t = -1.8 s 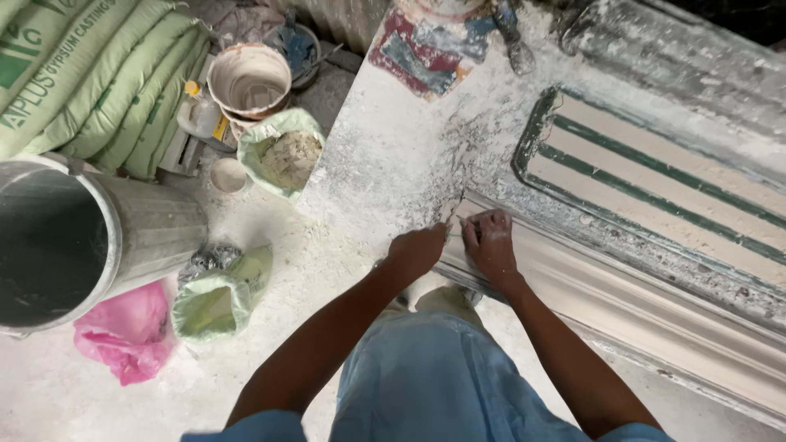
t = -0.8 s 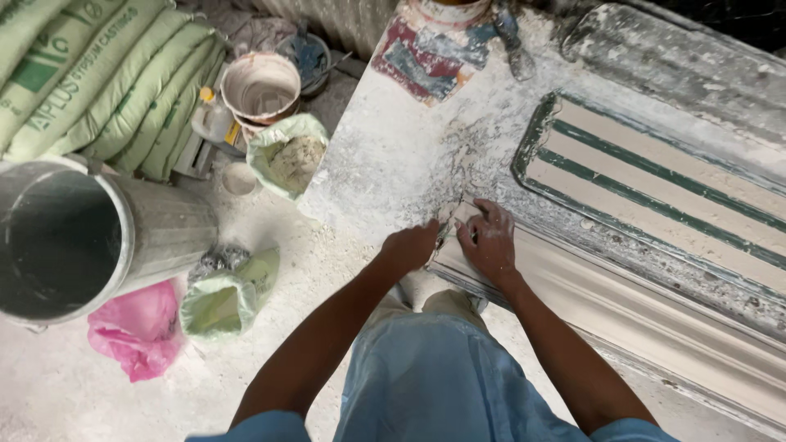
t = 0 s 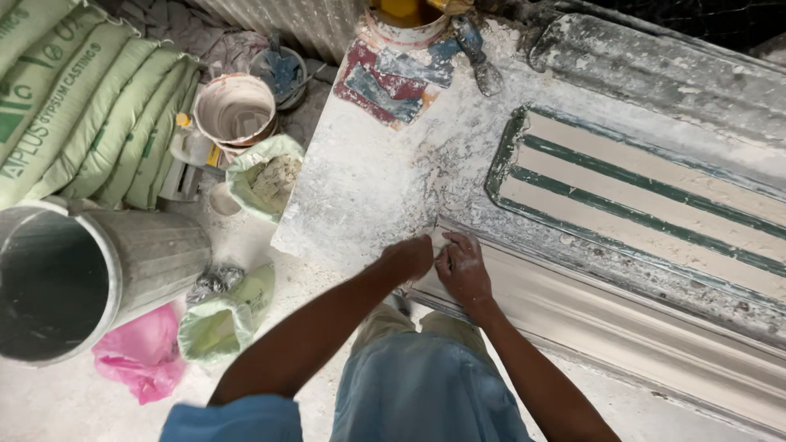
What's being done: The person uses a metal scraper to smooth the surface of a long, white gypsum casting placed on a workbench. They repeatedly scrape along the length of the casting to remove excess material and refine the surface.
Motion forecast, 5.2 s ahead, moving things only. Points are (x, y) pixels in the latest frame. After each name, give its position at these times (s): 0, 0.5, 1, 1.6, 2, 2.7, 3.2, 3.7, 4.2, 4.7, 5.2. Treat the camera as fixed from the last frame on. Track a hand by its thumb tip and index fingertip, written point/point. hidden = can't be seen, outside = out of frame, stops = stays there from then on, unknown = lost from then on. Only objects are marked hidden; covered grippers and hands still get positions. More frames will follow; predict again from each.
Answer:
metal scraper with purple handle: hidden hidden (417, 256) (416, 237) (415, 222) (473, 261) (510, 259) (457, 237) (464, 239) (508, 245) (549, 253)
left hand: (424, 257)/(423, 248) (418, 258)/(417, 246) (436, 236)/(432, 232) (457, 259)/(450, 237) (420, 225)/(416, 205) (468, 251)/(481, 246) (487, 264)/(488, 239) (440, 236)/(445, 228) (433, 237)/(435, 215) (451, 250)/(446, 223) (465, 262)/(447, 236)
right hand: (442, 254)/(445, 250) (441, 251)/(446, 249) (451, 251)/(455, 250) (455, 252)/(459, 240) (464, 241)/(472, 241) (540, 298)/(546, 276) (516, 278)/(514, 253) (469, 251)/(467, 231) (466, 252)/(460, 224) (510, 254)/(508, 234) (554, 261)/(539, 255)

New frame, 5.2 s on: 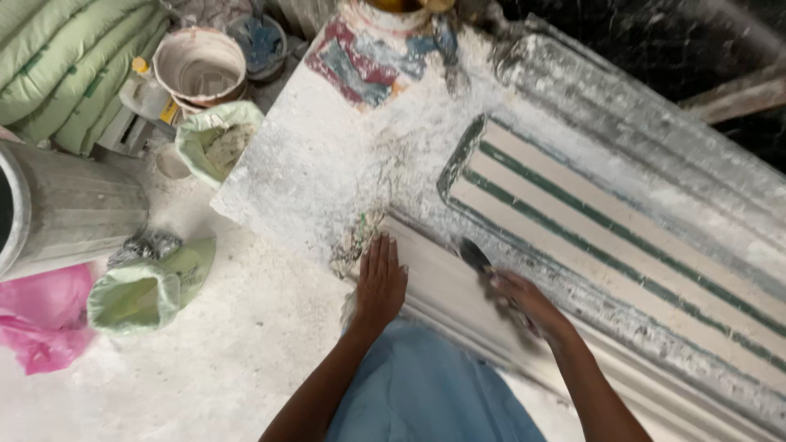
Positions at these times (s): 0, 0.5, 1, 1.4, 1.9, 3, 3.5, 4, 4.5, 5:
metal scraper with purple handle: (486, 270) (475, 258) (428, 245) (422, 231) (453, 252) (417, 238) (504, 287) (501, 278) (434, 237) (564, 314)
left hand: (406, 269)/(392, 240) (406, 271)/(392, 241) (403, 270)/(394, 241) (408, 248)/(417, 233) (431, 253)/(447, 251) (383, 238)/(416, 237) (484, 283)/(498, 281) (492, 276)/(477, 275) (420, 242)/(422, 225) (551, 319)/(562, 310)
right hand: (490, 278)/(477, 272) (472, 262)/(462, 258) (424, 257)/(421, 250) (462, 291)/(474, 275) (568, 355)/(590, 356) (580, 363)/(597, 355) (582, 367)/(598, 356) (580, 365)/(597, 356) (579, 362)/(598, 354) (586, 366)/(601, 357)

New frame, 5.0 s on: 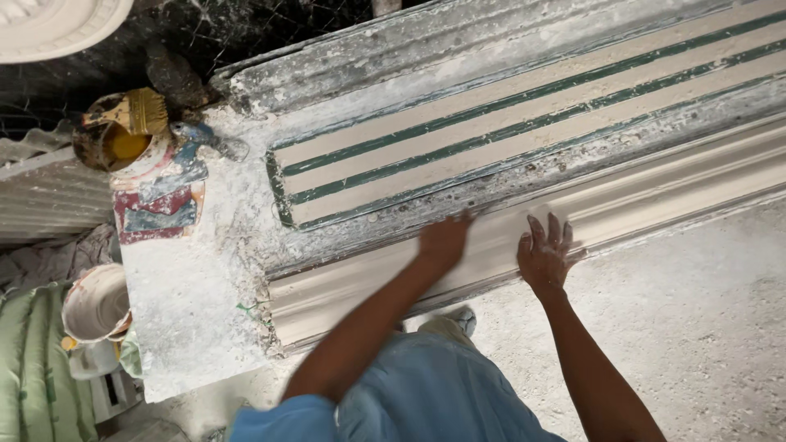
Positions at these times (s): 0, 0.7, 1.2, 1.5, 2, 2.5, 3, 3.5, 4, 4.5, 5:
metal scraper with purple handle: (467, 216) (495, 221) (481, 222) (423, 240) (451, 223) (544, 192) (473, 210) (470, 228) (532, 208) (521, 209) (430, 222)
left hand: (460, 229)/(466, 214) (479, 236)/(487, 221) (465, 234)/(461, 229) (408, 250)/(421, 235) (452, 232)/(457, 223) (534, 209)/(523, 203) (469, 223)/(459, 218) (440, 248)/(472, 229) (512, 225)/(526, 215) (488, 226)/(514, 207) (426, 232)/(417, 223)
right hand: (525, 233)/(532, 215) (561, 218)/(565, 201) (559, 223)/(561, 205) (555, 221)/(560, 204) (552, 223)/(565, 205) (550, 219)/(559, 202) (543, 222)/(553, 207) (626, 203)/(642, 188) (626, 210)/(639, 189) (614, 204)/(622, 185) (660, 179)/(657, 164)

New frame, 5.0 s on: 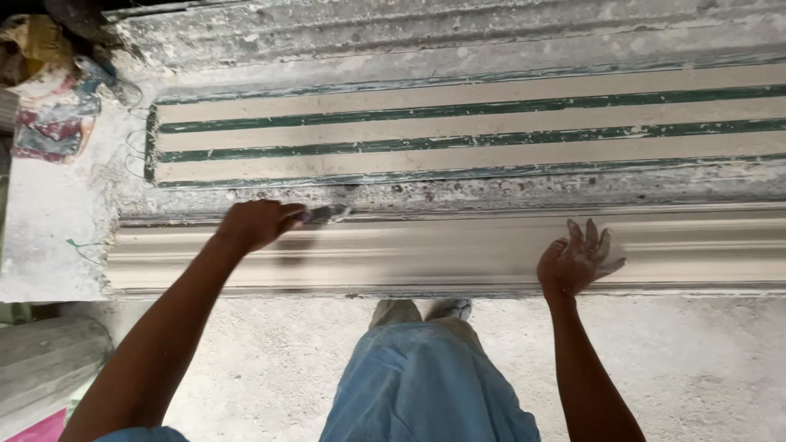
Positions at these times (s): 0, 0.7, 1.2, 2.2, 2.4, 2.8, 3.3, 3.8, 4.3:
metal scraper with purple handle: (312, 215) (246, 220) (406, 219) (416, 220) (461, 219) (395, 218) (412, 217) (430, 220) (434, 221)
left hand: (298, 223)/(303, 212) (235, 237)/(238, 209) (397, 235)/(406, 222) (397, 224)/(410, 218) (436, 228)/(442, 231) (387, 222)/(395, 214) (393, 218)/(403, 214) (407, 227)/(420, 219) (413, 226)/(427, 217)
right hand: (566, 239)/(569, 222) (582, 243)/(578, 228) (585, 245)/(584, 224) (574, 255)/(575, 236) stops

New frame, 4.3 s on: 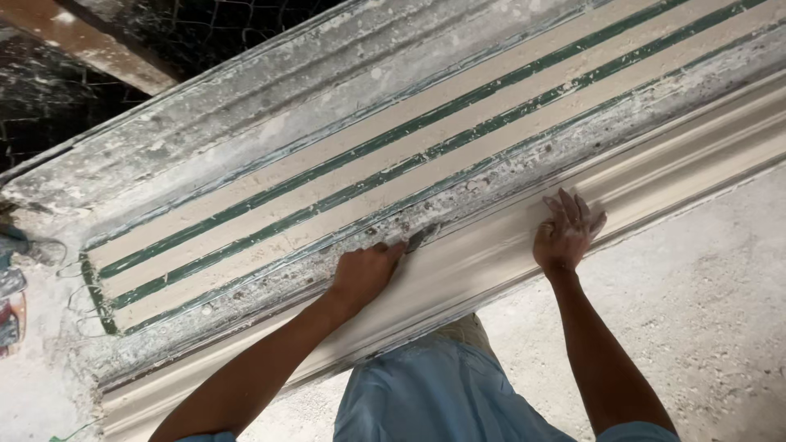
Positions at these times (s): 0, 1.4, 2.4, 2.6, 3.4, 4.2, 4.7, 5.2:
metal scraper with purple handle: (411, 243) (465, 213) (531, 186) (438, 224) (422, 222) (506, 185) (401, 234) (485, 195)
left hand: (394, 257)/(403, 242) (449, 224)/(459, 208) (510, 198)/(504, 199) (418, 239)/(428, 226) (422, 227)/(415, 222) (499, 203)/(491, 207) (399, 245)/(392, 232) (475, 208)/(470, 203)
right hand: (555, 220)/(546, 201) (553, 217)/(545, 195) (541, 216)/(563, 191) (594, 193)/(607, 168) (626, 170)/(648, 150) (636, 168)/(655, 150) stops

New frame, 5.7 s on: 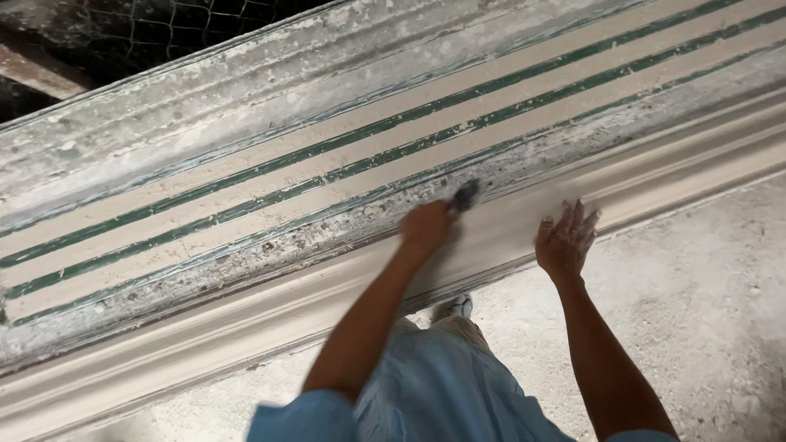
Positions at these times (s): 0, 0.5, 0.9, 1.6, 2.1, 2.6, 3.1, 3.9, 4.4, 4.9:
metal scraper with purple handle: (458, 203) (373, 248) (491, 189) (508, 191) (516, 185) (329, 253) (532, 177) (482, 190) (598, 157) (468, 214)
left hand: (451, 213)/(443, 213) (343, 270)/(362, 248) (470, 197)/(472, 193) (481, 198)/(480, 194) (501, 198)/(503, 193) (329, 267)/(318, 245) (521, 192)/(516, 174) (479, 195)/(472, 186) (588, 173)/(579, 162) (454, 232)/(469, 207)
right hand: (546, 216)/(568, 200) (540, 222)/(561, 207) (521, 228)/(543, 205) (614, 176)/(624, 158) (620, 177)/(631, 157) (623, 177)/(634, 157) (622, 177)/(637, 154) (659, 157)/(675, 140) (663, 160)/(677, 140) (664, 163)/(672, 143)

